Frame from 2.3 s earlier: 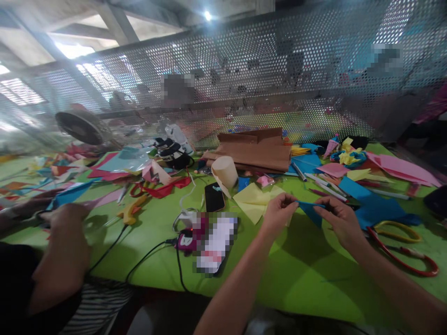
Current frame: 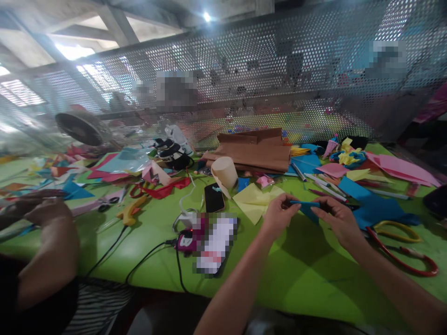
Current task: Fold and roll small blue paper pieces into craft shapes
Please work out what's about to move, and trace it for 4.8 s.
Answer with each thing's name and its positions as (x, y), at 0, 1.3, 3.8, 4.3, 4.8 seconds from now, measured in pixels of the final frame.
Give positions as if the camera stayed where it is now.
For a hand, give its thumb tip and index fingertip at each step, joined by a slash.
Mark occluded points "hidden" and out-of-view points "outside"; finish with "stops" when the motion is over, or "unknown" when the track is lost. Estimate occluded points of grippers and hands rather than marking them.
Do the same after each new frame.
small folded blue paper triangle: (309, 209) (299, 199) (309, 240) stops
left hand: (303, 205)/(297, 203) (298, 202)/(290, 200) (287, 255)/(291, 250) (287, 259)/(292, 251) (287, 263)/(296, 247)

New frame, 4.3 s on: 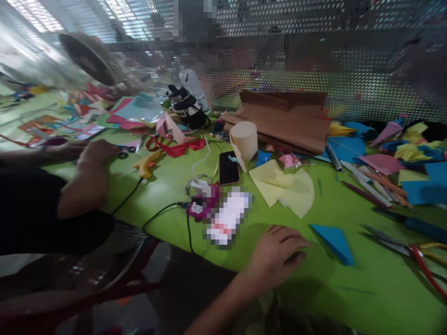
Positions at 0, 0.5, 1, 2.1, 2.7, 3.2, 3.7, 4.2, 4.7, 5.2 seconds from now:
small folded blue paper triangle: (335, 242) (335, 242) (335, 242) (335, 242) (325, 242) (326, 240) (327, 241) (325, 241) (326, 239) (326, 236)
orange pen: hidden hidden (363, 186) (339, 241) (340, 256) (338, 253) stops
left hand: (303, 255)/(309, 248) (300, 256)/(314, 244) (328, 283)/(338, 246) (304, 244)/(305, 226) (317, 249)/(321, 246) (320, 247)/(319, 247) (319, 246)/(326, 241) (316, 248)/(329, 241) (318, 250)/(329, 244) (323, 248)/(323, 244)

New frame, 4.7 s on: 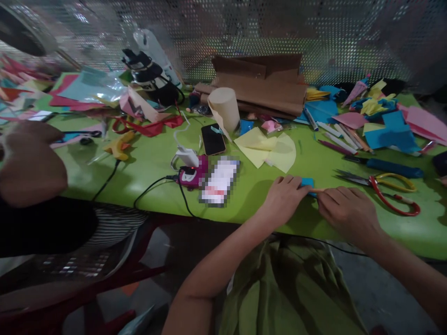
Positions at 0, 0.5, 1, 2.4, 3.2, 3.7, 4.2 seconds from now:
right hand: (322, 201)/(321, 203) (320, 191)/(322, 194) (328, 195)/(321, 192) (317, 190)/(312, 191) (320, 191)/(312, 188) (315, 187)/(312, 188) (313, 182)/(314, 188)

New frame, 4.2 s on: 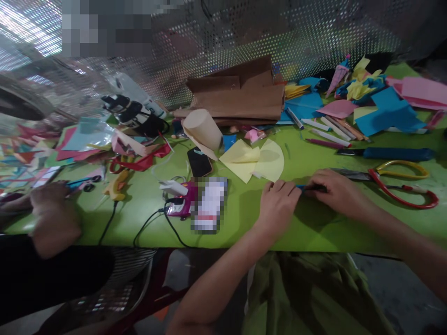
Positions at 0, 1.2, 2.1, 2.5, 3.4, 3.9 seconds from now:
left hand: (293, 195)/(297, 195) (288, 189)/(290, 184) (285, 190)/(288, 191) (284, 189)/(288, 191) (286, 188)/(289, 184) (289, 184)/(292, 180)
right hand: (306, 188)/(309, 194) (310, 186)/(303, 186) (307, 187)/(301, 185) (308, 187)/(300, 186) (305, 185)/(297, 182) (304, 183)/(300, 181)

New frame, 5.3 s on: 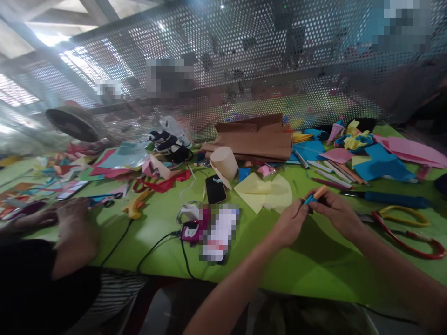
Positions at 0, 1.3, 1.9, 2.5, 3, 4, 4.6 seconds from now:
small folded blue paper triangle: (308, 200) (308, 204) (309, 203) (311, 208) (309, 210) (309, 203) (310, 203)
left hand: (308, 204)/(308, 213) (313, 208)/(311, 217) (312, 207)/(315, 217) (313, 208)/(314, 219) (320, 213)/(325, 212) (312, 207)/(309, 215) (312, 207)/(312, 216)

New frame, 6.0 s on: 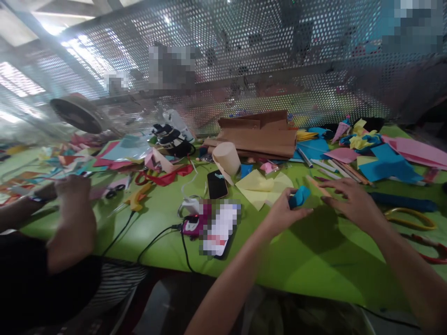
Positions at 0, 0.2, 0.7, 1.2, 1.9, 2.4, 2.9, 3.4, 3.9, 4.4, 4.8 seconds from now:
small folded blue paper triangle: (300, 196) (305, 199) (314, 197) (318, 197) (317, 198) (314, 193) (314, 196) (312, 194) (311, 190) (319, 199) (320, 200)
left hand: (314, 210)/(300, 197) (311, 214)/(302, 198) (312, 210)/(307, 198) (308, 203)/(306, 198) (306, 201)/(304, 200) (304, 197)/(300, 196) (305, 196)/(300, 196) (302, 194)/(297, 195) (301, 193)/(296, 194) (306, 200)/(306, 199) (306, 201)/(305, 199)
right hand: (322, 196)/(319, 186) (320, 201)/(315, 188) (322, 197)/(325, 198) (323, 195)/(328, 195) (323, 193)/(322, 193) (319, 195)/(324, 198) (316, 198)/(322, 199) (316, 198)/(317, 193) (314, 200)/(318, 201) (321, 194)/(323, 195) (323, 192)/(326, 196)

